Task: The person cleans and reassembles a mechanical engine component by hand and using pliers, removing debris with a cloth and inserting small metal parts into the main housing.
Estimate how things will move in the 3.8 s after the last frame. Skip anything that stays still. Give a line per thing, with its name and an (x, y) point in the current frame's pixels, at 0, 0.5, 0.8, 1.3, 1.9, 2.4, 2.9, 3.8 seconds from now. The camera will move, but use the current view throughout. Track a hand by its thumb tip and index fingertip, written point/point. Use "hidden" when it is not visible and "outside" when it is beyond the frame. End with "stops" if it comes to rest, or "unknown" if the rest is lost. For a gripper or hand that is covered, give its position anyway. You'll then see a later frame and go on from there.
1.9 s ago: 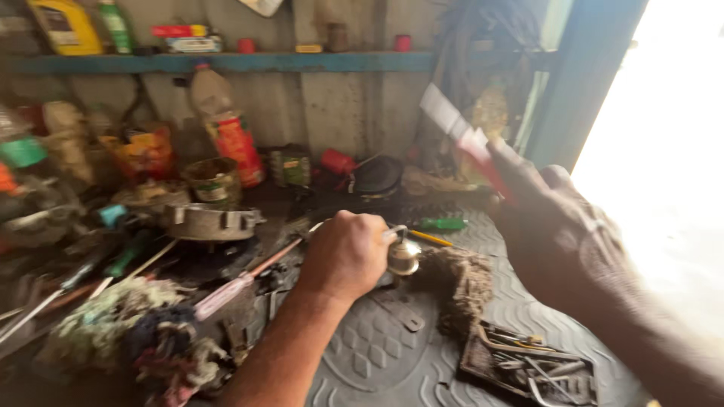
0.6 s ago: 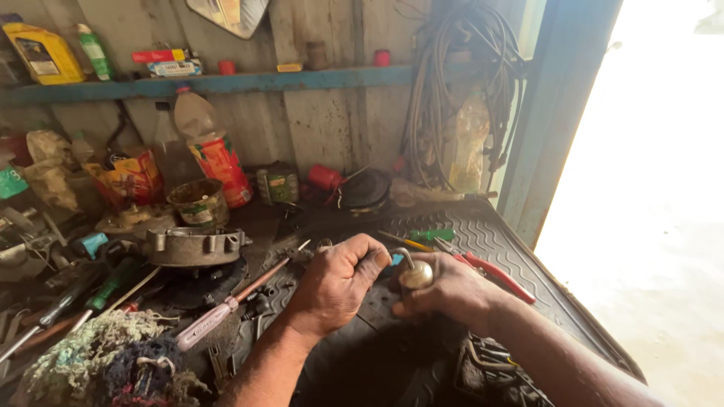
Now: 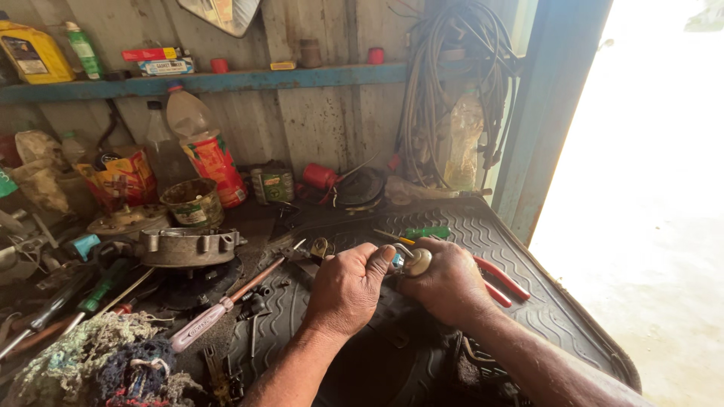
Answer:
silver hex key: (402, 249) (402, 252) (404, 261) (403, 259) (382, 265) (358, 280) (354, 322) (353, 321)
metal cup housing: (417, 262) (420, 257) (433, 251) (408, 275) (412, 254) (384, 287) (382, 279) (380, 279)
tray of hex keys: (484, 367) (484, 367) (484, 367) (484, 367) (484, 367) (484, 367) (484, 367) outside
left hand: (394, 246)/(384, 265) (402, 243)/(390, 273) (392, 256)/(394, 267) (407, 283)/(397, 266) (367, 247)/(376, 244) (361, 248)/(366, 259) (363, 290)/(371, 272) (365, 289)/(370, 271)
right hand: (399, 281)/(411, 262) (400, 264)/(417, 244) (412, 265)/(432, 246) (398, 292)/(405, 274) (390, 281)/(414, 249) (394, 295)/(394, 256) outside/(508, 316) outside

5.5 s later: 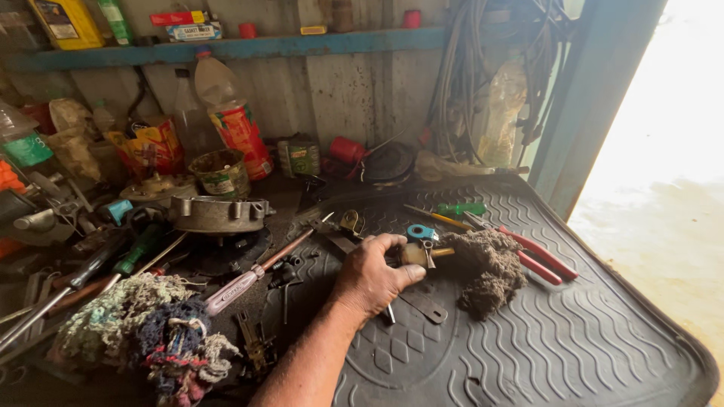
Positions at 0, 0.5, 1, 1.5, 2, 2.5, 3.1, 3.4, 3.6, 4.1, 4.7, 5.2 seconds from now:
silver hex key: (390, 313) (391, 319) (386, 320) (371, 288) (364, 286) (367, 299) (377, 315) (375, 307) (365, 306) (361, 304) (356, 303) (356, 293)
metal cup housing: (413, 256) (411, 256) (409, 256) (364, 223) (350, 223) (374, 231) (406, 247) (399, 236) (390, 239) (388, 234) (392, 246) (383, 232)
flanged cap with brass stem: (433, 254) (432, 254) (432, 254) (379, 213) (364, 210) (391, 224) (426, 252) (415, 235) (409, 239) (407, 232) (412, 246) (427, 241)
dirty brown rag: (489, 268) (489, 268) (489, 268) (489, 268) (465, 260) (445, 189) stops
left hand: (419, 273)/(403, 241) (423, 272)/(408, 249) (420, 273)/(408, 250) (375, 229)/(372, 221) (355, 225)/(356, 216) (380, 234)/(378, 224) (419, 261)/(411, 232) (410, 249)/(405, 233) (394, 241)/(395, 235) (382, 227)/(391, 229) (385, 234)/(394, 240) (364, 222)/(376, 231)

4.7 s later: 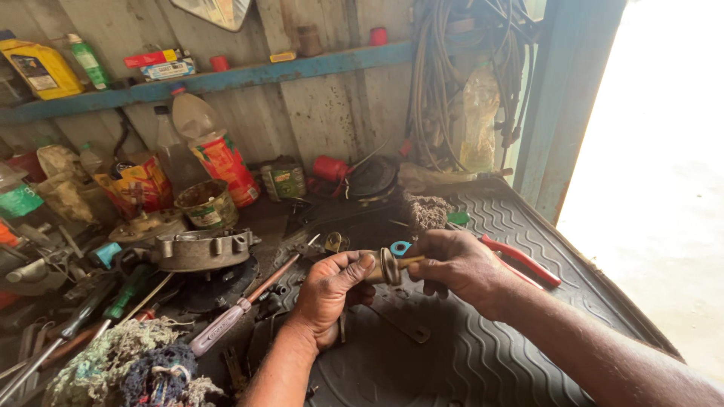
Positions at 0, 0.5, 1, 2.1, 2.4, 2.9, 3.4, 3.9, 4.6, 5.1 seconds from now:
silver hex key: (343, 328) (342, 318) (342, 323) (371, 324) (376, 307) (365, 320) (332, 313) hidden hidden hidden
metal cup housing: (376, 267) (366, 253) (355, 253) (402, 251) (406, 241) (403, 246) (432, 225) (421, 268) (417, 270) (427, 254)
flanged cap with brass stem: (395, 266) (409, 259) (415, 302) (412, 315) stops
left hand: (367, 256)/(378, 259) (345, 245)/(359, 252) (327, 243)/(345, 250) (377, 254)/(393, 252) (378, 251)/(389, 242) (377, 251)/(381, 246) (342, 250)/(350, 247) (357, 264)/(357, 265) (384, 272)/(389, 261) (365, 265)/(364, 255)
right hand: (411, 266)/(407, 264) (430, 248)/(422, 246) (431, 291)/(420, 294) (397, 280)/(400, 245) (404, 261)/(406, 232) (397, 267)/(402, 217) (422, 244)/(428, 227) (416, 290)/(404, 247) (415, 291)/(403, 250) (430, 276)/(413, 230)

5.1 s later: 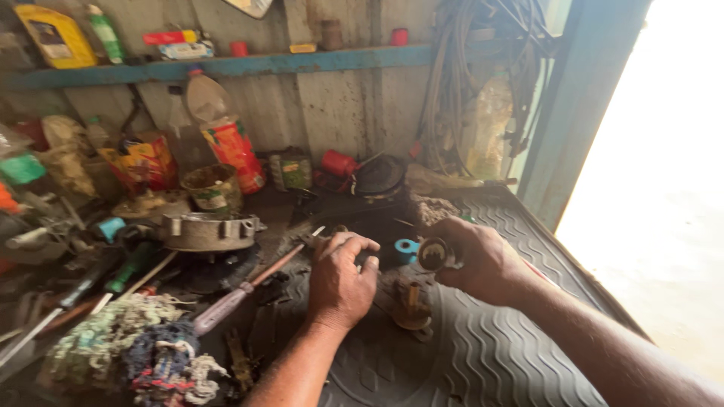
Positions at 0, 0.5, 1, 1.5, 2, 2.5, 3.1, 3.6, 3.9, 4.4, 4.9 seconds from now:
metal cup housing: (434, 253) (554, 314) (553, 323) (555, 331) (495, 360) (476, 330) (464, 353) stops
small dark cylindrical filter: hidden hidden hidden (545, 359) hidden hidden (546, 351) (549, 342) (545, 336) (530, 324) (521, 323)
left hand: (373, 259)/(373, 249) (390, 259)/(391, 250) (461, 287)/(466, 268) (444, 287)/(446, 268) (420, 271)/(422, 257) (416, 267)/(417, 257) stops
right hand: (437, 274)/(423, 229) (547, 330)/(530, 294) (552, 334)/(516, 299) (548, 328)/(541, 326) (477, 362)/(481, 339) (464, 352)/(461, 319) (545, 342)/(544, 331) (536, 327)/(542, 305) (534, 329)/(535, 291) (530, 332)/(525, 302) (544, 339)/(518, 307)

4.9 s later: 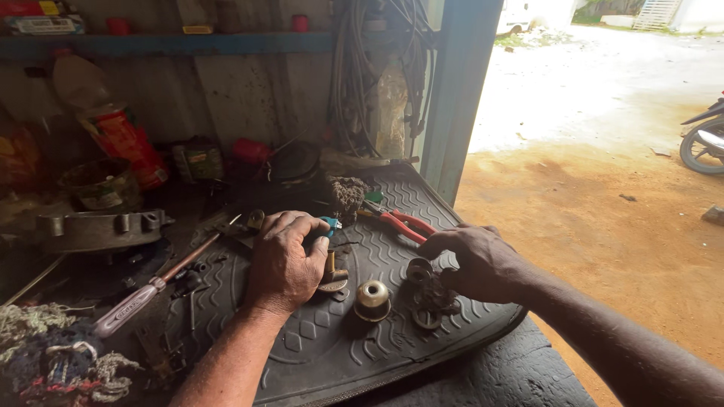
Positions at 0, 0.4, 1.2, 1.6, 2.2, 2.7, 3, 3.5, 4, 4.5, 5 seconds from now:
metal cup housing: (372, 300) (372, 300) (372, 300) (372, 300) (372, 300) (372, 300) (372, 300) (372, 300) (372, 300) (374, 292) (333, 239)
flanged cap with brass stem: (333, 276) (333, 276) (333, 276) (333, 276) (335, 275) (292, 255) (285, 246) (278, 244) (278, 244) (278, 244) hidden
small dark cylindrical filter: (420, 271) (420, 270) (421, 268) (426, 254) (395, 243) (341, 242) (335, 229) (336, 241) stops
left hand: (325, 238)/(323, 228) (324, 240)/(323, 231) (310, 235)/(308, 226) (302, 234)/(300, 226) (327, 241)/(326, 232) (304, 243)/(296, 237) (293, 232)/(283, 225) (288, 212)/(272, 206) (178, 188)/(281, 181) (383, 308)/(378, 276) (333, 223)/(343, 232)
right hand: (438, 281)/(417, 259) (422, 282)/(411, 268) (415, 277)/(414, 269) (418, 270)/(415, 261) (391, 256)/(389, 246) (334, 244)/(344, 233) (331, 239)/(334, 228) (395, 185)/(385, 178) (506, 148)/(427, 166) (414, 208)/(423, 182) (416, 203)/(426, 178)

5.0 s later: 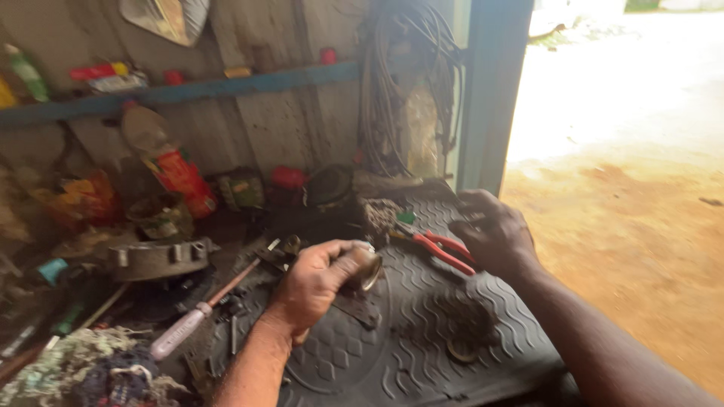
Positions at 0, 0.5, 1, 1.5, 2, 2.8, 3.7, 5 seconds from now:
metal cup housing: (364, 269) (339, 266) (311, 254) (309, 253) (313, 255) (306, 261) hidden (285, 258)
dirty brown rag: (380, 215) (380, 215) (374, 211) (403, 115) (372, 205) (329, 258) (343, 253) (338, 293)
left hand: (364, 253)/(375, 261) (326, 245)/(338, 257) (298, 240)/(310, 247) (292, 236)/(307, 246) (294, 229)/(316, 255) (303, 234)/(313, 241) (293, 224)/(318, 244) (260, 242)/(281, 247)
right hand: (452, 226)/(462, 198) (452, 232)/(457, 202) (377, 225)/(375, 194) (428, 149)/(418, 140) (370, 225)/(380, 206) (318, 287)/(309, 288) (334, 264)/(325, 265) (330, 296)/(316, 305)

